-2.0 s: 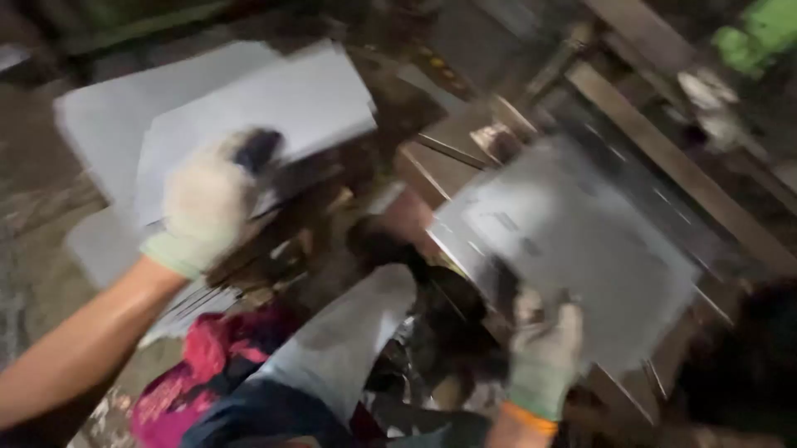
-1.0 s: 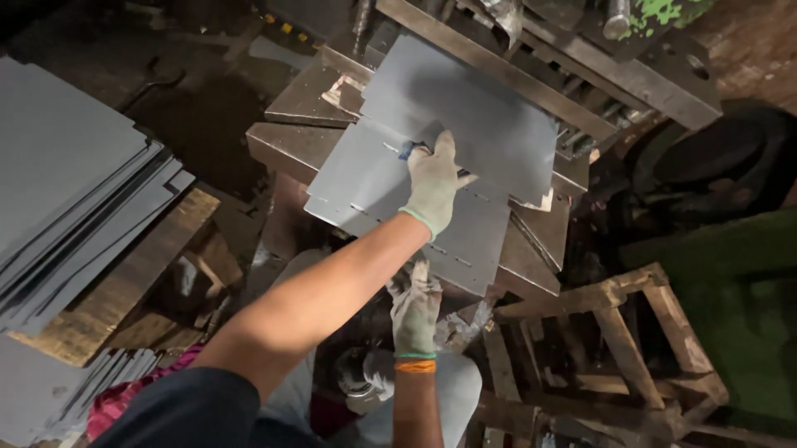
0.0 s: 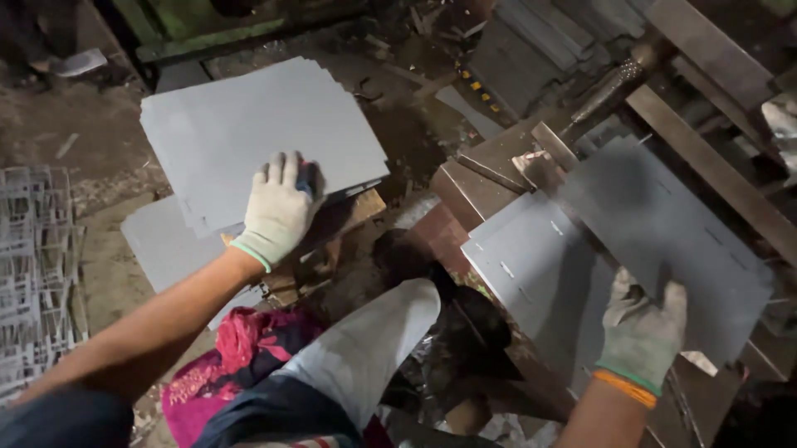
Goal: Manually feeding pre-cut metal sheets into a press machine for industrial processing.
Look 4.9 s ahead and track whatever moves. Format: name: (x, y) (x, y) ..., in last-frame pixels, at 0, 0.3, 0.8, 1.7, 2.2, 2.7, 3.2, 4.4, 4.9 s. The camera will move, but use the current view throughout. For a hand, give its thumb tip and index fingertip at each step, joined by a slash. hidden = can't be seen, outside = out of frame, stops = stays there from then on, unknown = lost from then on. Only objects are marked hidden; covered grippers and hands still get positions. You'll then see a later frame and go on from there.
grey metal sheet: (666, 243) (601, 278) (512, 324) (500, 334) (585, 239) (649, 245) (645, 248) (547, 313) (550, 295)
grey metal sheet: (261, 139) (292, 88) (655, 236) (661, 229) (591, 289) (529, 340) (530, 357) (661, 243) (656, 245)
left hand: (326, 202)/(310, 159) (291, 78)/(270, 110) (612, 238)/(600, 238) (557, 281)/(534, 281) (562, 190)/(558, 202) (643, 256)/(623, 257) (652, 257)/(627, 263) (639, 253)/(620, 251) (638, 258)/(627, 258)
right hand: (682, 283)/(662, 264) (607, 327)/(602, 310) (499, 393)/(517, 371) (532, 416)/(545, 390) (606, 339)/(585, 320) (504, 416)/(498, 386) (522, 439)/(515, 409) (542, 379)/(529, 361) (554, 366)/(520, 366)

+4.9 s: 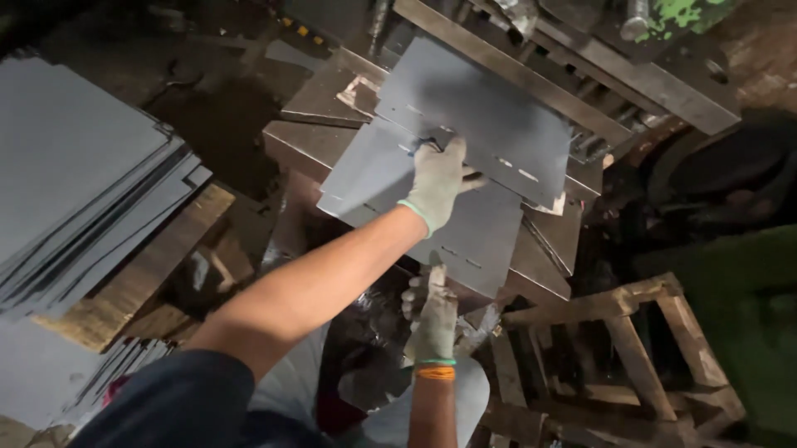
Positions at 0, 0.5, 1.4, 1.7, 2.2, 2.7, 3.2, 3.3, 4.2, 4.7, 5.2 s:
grey metal sheet: (473, 122) (485, 144) (442, 268) (409, 227) stops
grey metal sheet: (62, 156) (62, 156) (357, 157) (480, 142) (480, 140) (476, 161) (487, 178) (457, 182) (388, 253) (401, 264) (402, 271)
grey metal sheet: hidden hidden (7, 186) (7, 186) (7, 186) (7, 186) outside outside outside (485, 132) (495, 146)
left hand: (463, 140)/(458, 144) (278, 177)/(254, 199) (303, 164)/(298, 192) (460, 152)/(455, 155) (458, 148)/(453, 155) (273, 194)/(252, 215) (62, 205)/(45, 188) (43, 174)/(25, 178) outside (448, 143)/(438, 147) (464, 145)/(452, 154)
right hand: (441, 267)/(417, 283) (520, 174)/(495, 172) (415, 301)/(407, 287) (420, 293)/(418, 284) (429, 287)/(414, 280) (524, 189)/(495, 173) (497, 219)/(488, 209) (475, 237)/(468, 228) (431, 321)/(422, 300) (425, 338)/(420, 320) (432, 346)/(425, 325)

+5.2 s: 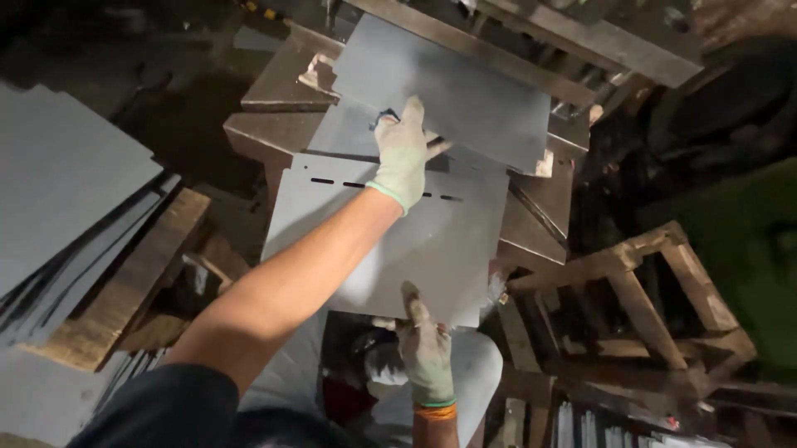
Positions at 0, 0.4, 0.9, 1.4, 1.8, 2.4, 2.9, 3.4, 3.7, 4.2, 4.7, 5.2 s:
grey metal sheet: (380, 243) (373, 261) (369, 127) (436, 100) (427, 110) (442, 109) (393, 191) (397, 195) (397, 195) (397, 195) hidden hidden
grey metal sheet: (442, 97) (424, 98) (395, 180) (371, 245) (365, 269) (304, 182) (426, 89) (430, 106) (418, 124) (444, 130) (423, 258) (395, 226)
grey metal sheet: (62, 180) (62, 180) (62, 180) (62, 180) (62, 180) (62, 180) (62, 180) (62, 180) (62, 180) outside (232, 221) (437, 151)
left hand: (414, 102)/(406, 116) (393, 169)/(377, 175) (282, 116)/(290, 126) (414, 112)/(406, 119) (409, 117)/(399, 124) (214, 150)/(239, 167) (402, 102)/(400, 110) (406, 105)/(405, 112) (355, 138)/(363, 144) (44, 330)/(13, 293) (257, 195)/(265, 210) (434, 156)/(424, 161)
right hand: (421, 310)/(412, 292) (438, 314)/(430, 294) (456, 188)/(432, 180) (402, 328)/(406, 301) (419, 331)/(413, 308) (451, 162)/(435, 160) (418, 259)/(404, 252) (417, 246)/(400, 245) (445, 198)/(430, 190) (460, 169)/(447, 161) (400, 302)/(392, 285) (426, 296)/(422, 288)

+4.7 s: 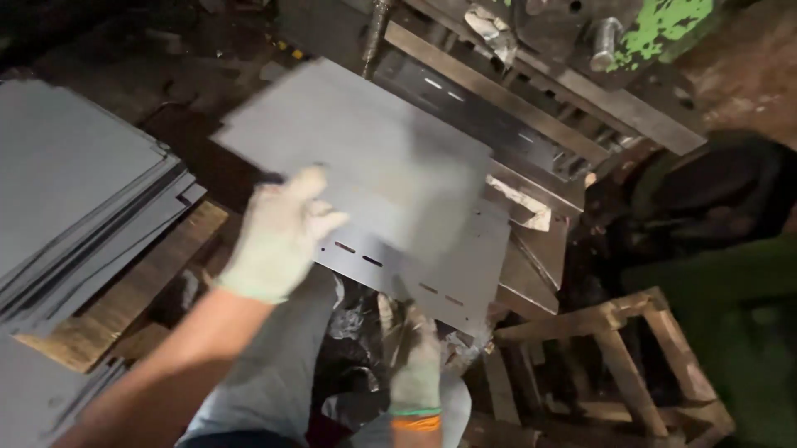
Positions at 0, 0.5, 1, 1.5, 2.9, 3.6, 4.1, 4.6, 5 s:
grey metal sheet: (436, 268) (416, 235) stops
grey metal sheet: (355, 162) (481, 166) (485, 162) (452, 182) (407, 301) (402, 318) (418, 214) (476, 172) (245, 309)
grey metal sheet: (62, 174) (62, 174) (62, 174) (62, 174) (467, 165) (473, 159) (425, 233) (385, 295) (385, 306)
left hand: (321, 173)/(320, 189) (464, 178)/(453, 181) (466, 175)/(453, 176) (312, 190)/(308, 186) (452, 179)/(443, 185) (396, 241)/(386, 241) (366, 162)/(360, 168) (448, 170)/(441, 174) (441, 176)/(431, 182)
right hand: (412, 300)/(405, 286) (432, 304)/(428, 297) (424, 300)/(405, 291) (522, 203)/(495, 189) (428, 367)/(415, 344) (470, 352)/(469, 322) (450, 280)/(433, 285) (401, 385)/(394, 361) (416, 387)/(419, 356)

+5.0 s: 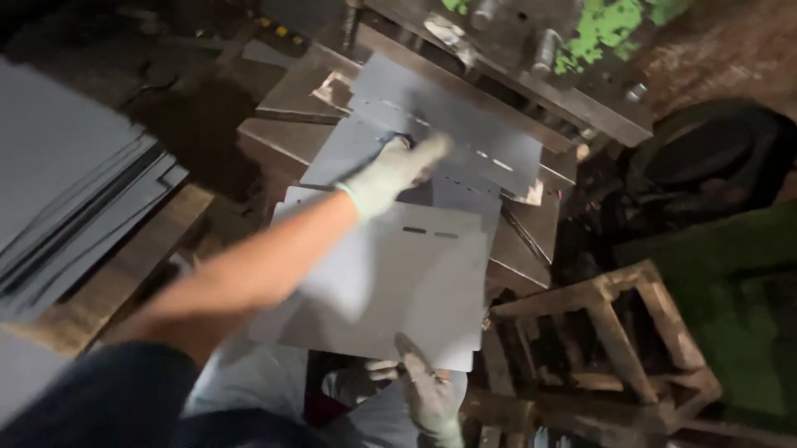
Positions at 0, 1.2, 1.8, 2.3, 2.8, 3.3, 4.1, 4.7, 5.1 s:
grey metal sheet: (374, 276) (447, 125) (427, 145) (456, 151) (411, 251) (360, 239) stops
grey metal sheet: (50, 156) (50, 156) (50, 156) outside (105, 161) (442, 156) (449, 176) (427, 191) (384, 321)
grey metal sheet: hidden hidden hidden hidden outside outside outside outside (340, 198)
left hand: (422, 145)/(413, 154) (436, 142)/(425, 148) (399, 155)/(406, 160) (94, 270)/(45, 234) (107, 167)/(128, 202) (425, 166)/(414, 173) (366, 192)/(363, 204) (41, 297)/(22, 281) (290, 185)/(279, 213)
right hand: (409, 354)/(411, 326) (417, 283)/(401, 274) (459, 211)/(457, 202) (470, 187)/(456, 180) (405, 295)/(394, 281) (387, 316)/(377, 292) (485, 235)/(455, 220) (446, 225)/(436, 212) (406, 348)/(396, 324)

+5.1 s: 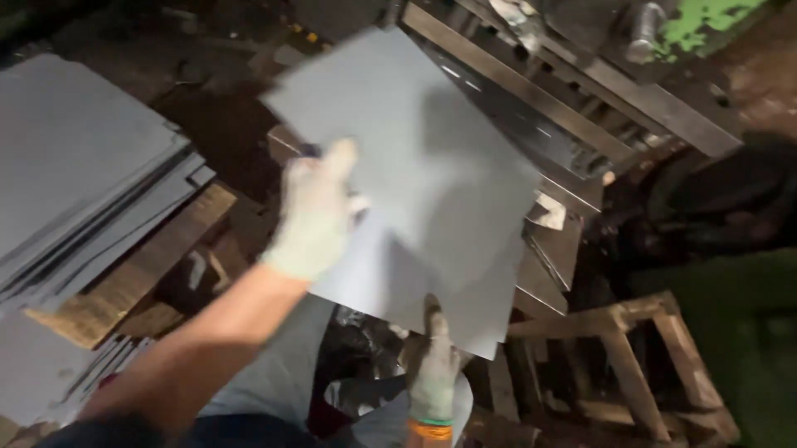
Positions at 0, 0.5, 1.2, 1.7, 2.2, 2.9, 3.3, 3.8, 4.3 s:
grey metal sheet: (423, 286) (414, 263) (416, 266) (445, 166) (486, 129) (481, 132) (523, 145) (420, 224) (423, 223)
grey metal sheet: (405, 149) (493, 131) (493, 123) (442, 205) (403, 267) (405, 278) (392, 172) (468, 125) (477, 139)
left hand: (348, 147)/(336, 173) (461, 131)/(454, 143) (422, 208)/(417, 211) (396, 137)/(394, 143) (476, 148)/(467, 151) (426, 211)/(410, 210) (341, 134)/(356, 145) (460, 147)/(453, 148) (467, 152)/(460, 156)
right hand: (442, 314)/(432, 294) (413, 343)/(433, 320) (472, 316)/(473, 285) (480, 257)/(468, 250) (430, 349)/(416, 325) (457, 338)/(457, 315) (512, 193)/(492, 186) (436, 295)/(422, 287) (448, 279)/(428, 276)

